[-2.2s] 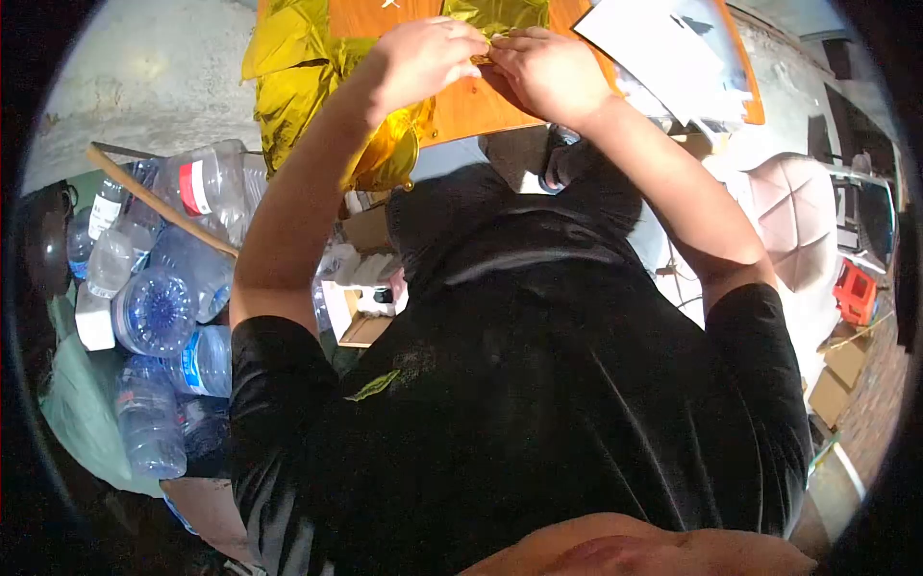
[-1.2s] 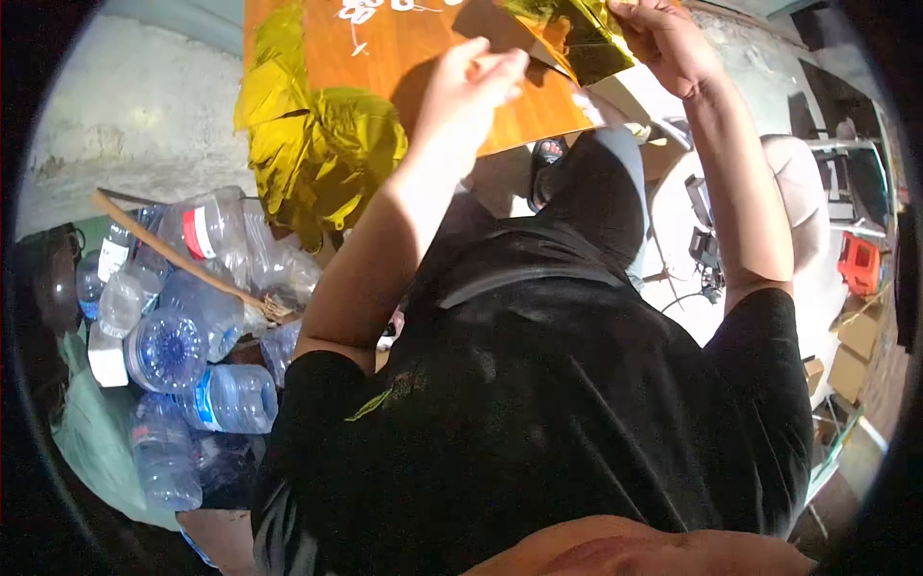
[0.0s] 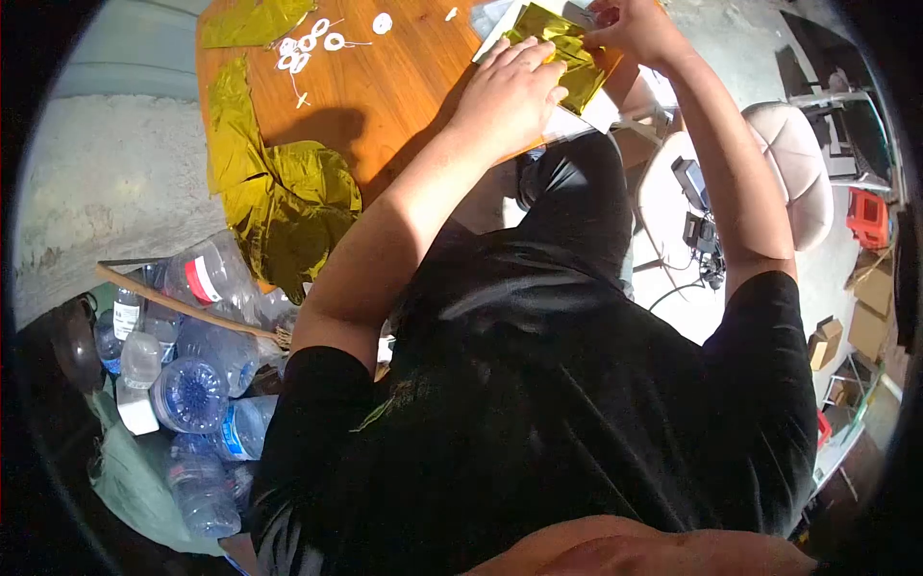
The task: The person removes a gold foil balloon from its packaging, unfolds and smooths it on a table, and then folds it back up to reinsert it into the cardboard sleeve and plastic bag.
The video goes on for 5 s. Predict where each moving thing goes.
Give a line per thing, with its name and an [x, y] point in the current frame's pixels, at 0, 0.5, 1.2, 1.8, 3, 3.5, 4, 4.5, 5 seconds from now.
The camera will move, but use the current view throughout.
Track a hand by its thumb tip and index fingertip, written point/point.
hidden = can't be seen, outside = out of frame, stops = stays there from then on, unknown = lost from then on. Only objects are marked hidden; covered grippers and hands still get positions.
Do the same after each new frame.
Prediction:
folded gold foil balloon: [560, 55] [564, 58] [563, 43] [508, 112] [474, 128] [444, 139] [448, 123] [507, 99] [494, 130]
cream cardboard backing card: [565, 72] [571, 72] [571, 57] [509, 116] [479, 128] [443, 140] [452, 123] [508, 102] [496, 128]
left hand: [558, 90]/[560, 63] [564, 91]/[564, 65] [509, 51]/[452, 27] [457, 110]/[466, 94] [406, 165]/[411, 146] [396, 155]/[393, 124] [405, 158]/[409, 130] [336, 97]/[336, 86] [301, 63]/[294, 48]
right hand: [593, 35]/[602, 22] [583, 29]/[592, 8] [585, 9]/[579, 3] [550, 93]/[536, 68] [541, 129]/[537, 103] [556, 100]/[532, 88] [512, 138]/[500, 116] [567, 113]/[556, 88] [544, 128]/[536, 108]

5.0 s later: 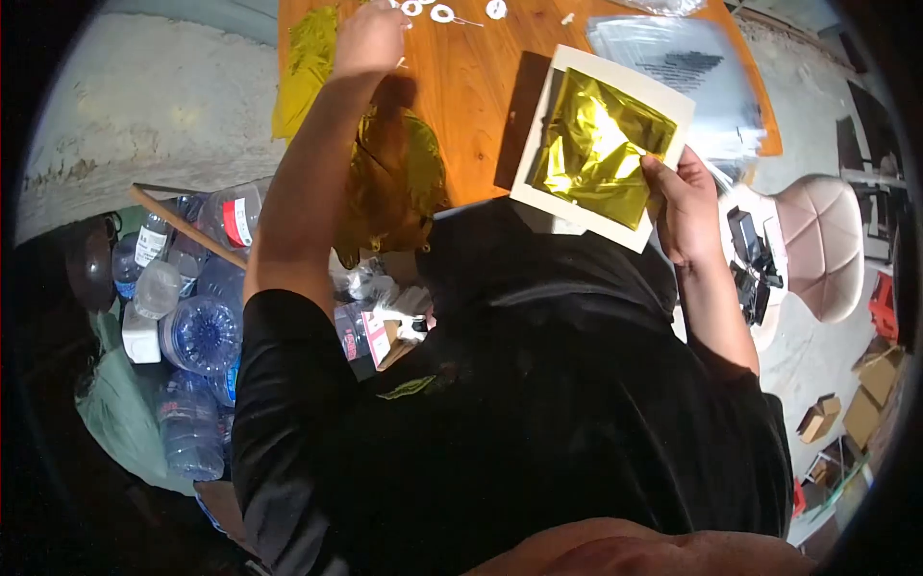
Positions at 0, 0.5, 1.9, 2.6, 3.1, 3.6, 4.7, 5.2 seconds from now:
folded gold foil balloon: [601, 147] [586, 183] [571, 223] [566, 225] [578, 230] [575, 233] [586, 215] [722, 231]
cream cardboard backing card: [601, 145] [589, 175] [584, 200] [579, 201] [587, 204] [585, 209] [589, 202] [724, 228]
small white ribbon coil: [392, 6] [580, 73] [607, 171] [603, 170] hidden hidden hidden hidden
left hand: [406, 26]/[401, 10] [562, 54]/[565, 48] [604, 165]/[621, 165] [611, 130]/[600, 121] [610, 185]/[619, 173] [637, 197]/[627, 175] [624, 173]/[623, 116] [685, 133]/[686, 90]
right hand: [649, 159]/[644, 137] [634, 185]/[629, 161] [616, 223]/[613, 190] [617, 224]/[613, 194] [621, 222]/[617, 192] [617, 228]/[615, 193] [633, 204]/[624, 179] [750, 253]/[751, 230]

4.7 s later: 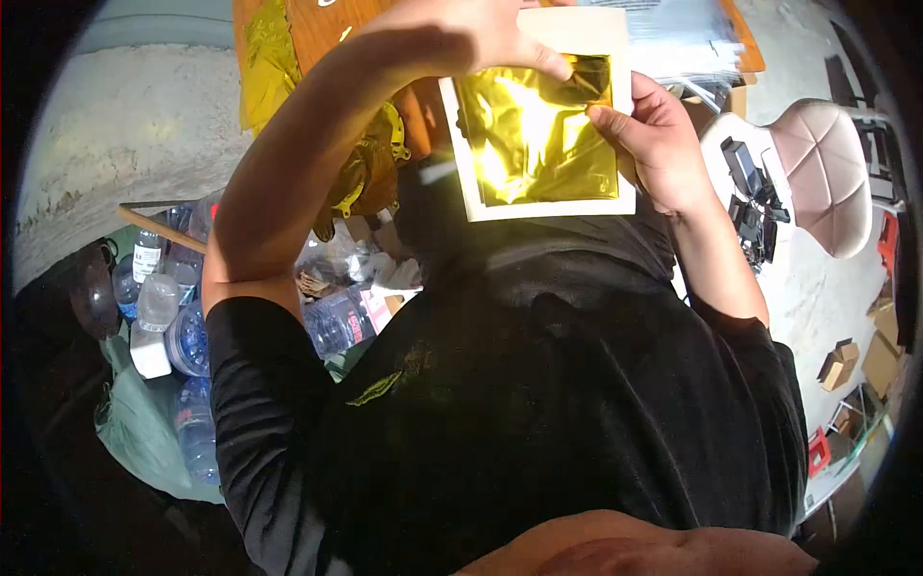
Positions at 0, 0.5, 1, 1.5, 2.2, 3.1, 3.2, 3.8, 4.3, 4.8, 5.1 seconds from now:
folded gold foil balloon: [539, 130] [710, 145] [725, 169] [716, 173] [702, 164] [675, 172] [669, 171] [645, 168] [642, 159] [639, 163] [610, 156]
cream cardboard backing card: [539, 115] [712, 141] [727, 165] [718, 170] [703, 160] [675, 167] [670, 167] [644, 162] [641, 154] [638, 159] [609, 154]
clear plastic bag with printed warning: [675, 23] [675, 23] [675, 23] [665, 19] [645, 19] [511, 17] [500, 18] [492, 38] [491, 38] stops
left hand: [565, 70]/[558, 18] [643, 38]/outside [677, 37]/[675, 10] [646, 36]/[647, 23] [624, 29]/[626, 10] [533, 60]/[524, 45] [527, 70]/[518, 53] [516, 87]/[508, 61] [515, 84]/[514, 68] [518, 81]/[516, 74] [514, 86]/[506, 89]
right hand: [593, 112]/[578, 89] [746, 167]/[743, 141] [758, 190]/[756, 168] [750, 194]/[748, 170] [737, 184]/[734, 159] [714, 186]/[708, 161] [709, 185]/[704, 159] [688, 177]/[680, 151] [688, 171]/[678, 146] [684, 170]/[673, 147] [654, 159]/[644, 142]

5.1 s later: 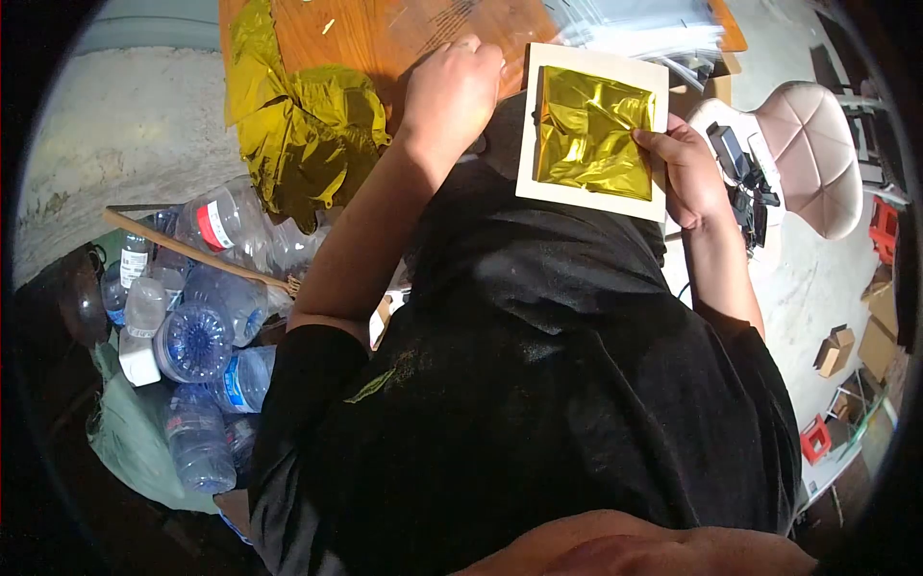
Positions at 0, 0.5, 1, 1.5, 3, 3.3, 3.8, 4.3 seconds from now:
folded gold foil balloon: [594, 132] [581, 109] [571, 100] [560, 94] [524, 47] [518, 47] [496, 40] [480, 40]
cream cardboard backing card: [593, 131] [582, 108] [574, 99] [565, 94] [531, 42] [522, 38] [504, 33] [489, 33]
clear plastic bag with printed warning: [464, 23] [453, 37] [457, 43] [443, 41] [406, 3] [404, 0] [409, 2] [414, 13]
left hand: [494, 66]/[487, 69] [503, 71]/[496, 59] [507, 83]/[503, 70] [510, 77]/[509, 58] [446, 64]/[454, 15] [455, 64]/[449, 9] [462, 66]/[462, 27] [464, 70]/[459, 31]
right hand: [639, 134]/[627, 117] [630, 109]/[619, 96] [617, 101]/[611, 90] [603, 98]/[598, 86] [580, 66]/[574, 42] [574, 62]/[566, 38] [557, 59]/[548, 36] [545, 50]/[531, 26]

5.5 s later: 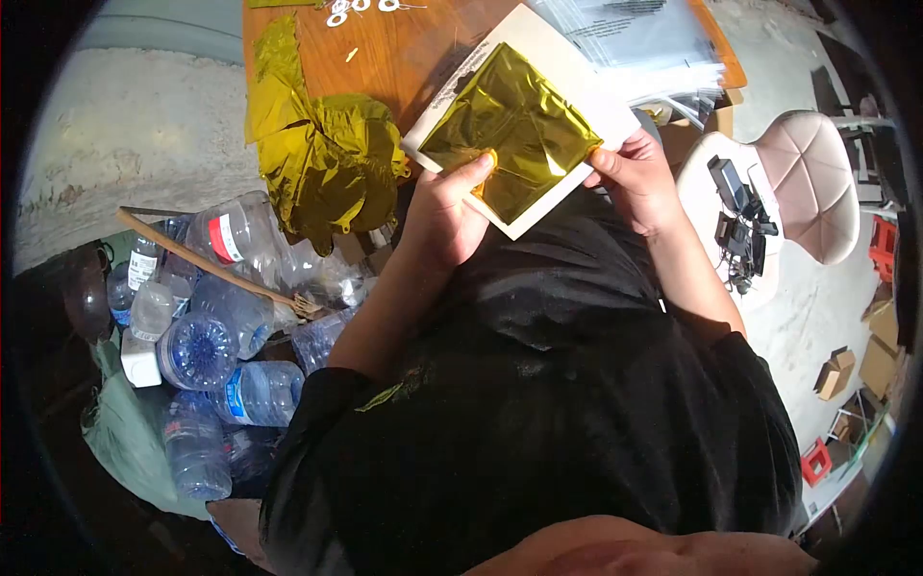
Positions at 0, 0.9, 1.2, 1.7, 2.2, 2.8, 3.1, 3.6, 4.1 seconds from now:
folded gold foil balloon: [509, 132] [502, 123] [495, 110] [494, 106] [493, 102] [527, 139] [539, 153] [536, 158] [530, 134]
cream cardboard backing card: [519, 121] [512, 109] [506, 95] [500, 94] [500, 89] [520, 123] [534, 132] [533, 139] [524, 119]
clear plastic bag with printed warning: [469, 89] [486, 87] [489, 80] [494, 91] [495, 89] [520, 123] [537, 132] [536, 139] [529, 118]
left hand: [489, 156]/[490, 113] [499, 155]/[505, 112] [504, 150]/[509, 108] [505, 152]/[510, 118] [488, 157]/[510, 138] [439, 75]/[444, 68] [460, 91]/[470, 96] [448, 111]/[461, 108] [443, 113]/[457, 104]
right hand: [598, 160]/[586, 129] [565, 155]/[560, 122] [561, 141]/[562, 112] [559, 130]/[561, 109] [557, 126]/[559, 103] [596, 150]/[592, 117] [604, 156]/[606, 135] [605, 150]/[602, 126] [598, 157]/[589, 133]

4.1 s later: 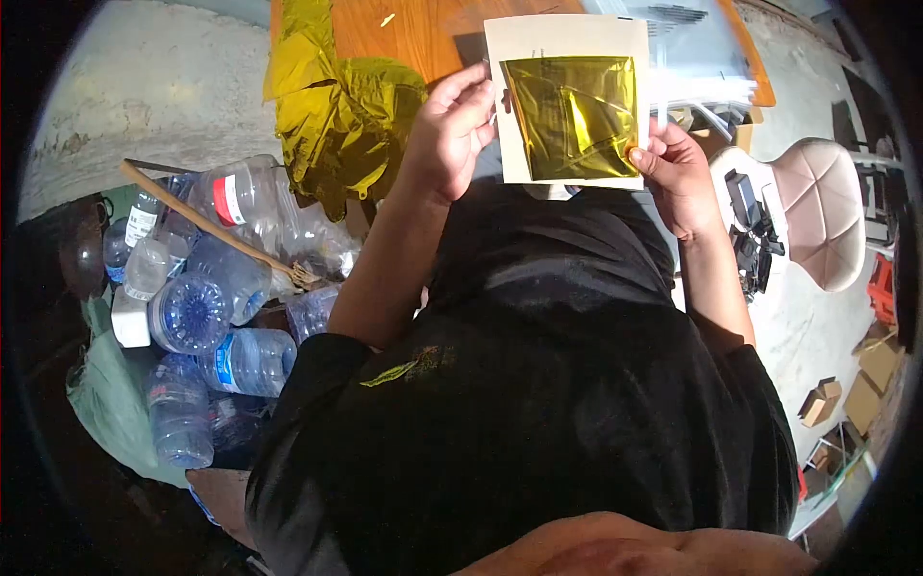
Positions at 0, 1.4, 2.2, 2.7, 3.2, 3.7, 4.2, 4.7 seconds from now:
folded gold foil balloon: [573, 118] [552, 121] [563, 122] [552, 124] [550, 130] [554, 131] [544, 137] [533, 119]
cream cardboard backing card: [568, 102] [552, 102] [564, 101] [552, 104] [550, 108] [554, 105] [535, 110] [527, 94]
clear plastic bag with printed warning: [574, 102] [556, 102] [567, 100] [555, 103] [552, 107] [557, 104] [539, 111] [531, 95]
left hand: [488, 84]/[502, 77] [469, 93]/[484, 92] [452, 89]/[476, 89] [465, 102]/[471, 105] [462, 90]/[477, 96] [463, 103]/[477, 109] [454, 100]/[472, 98] [461, 109]/[475, 104]
right hand: [635, 151]/[628, 126] [624, 153]/[618, 139] [621, 155]/[627, 148] [621, 153]/[617, 144] [619, 157]/[614, 141] [621, 154]/[620, 151] [612, 152]/[614, 148] [603, 132]/[599, 128]

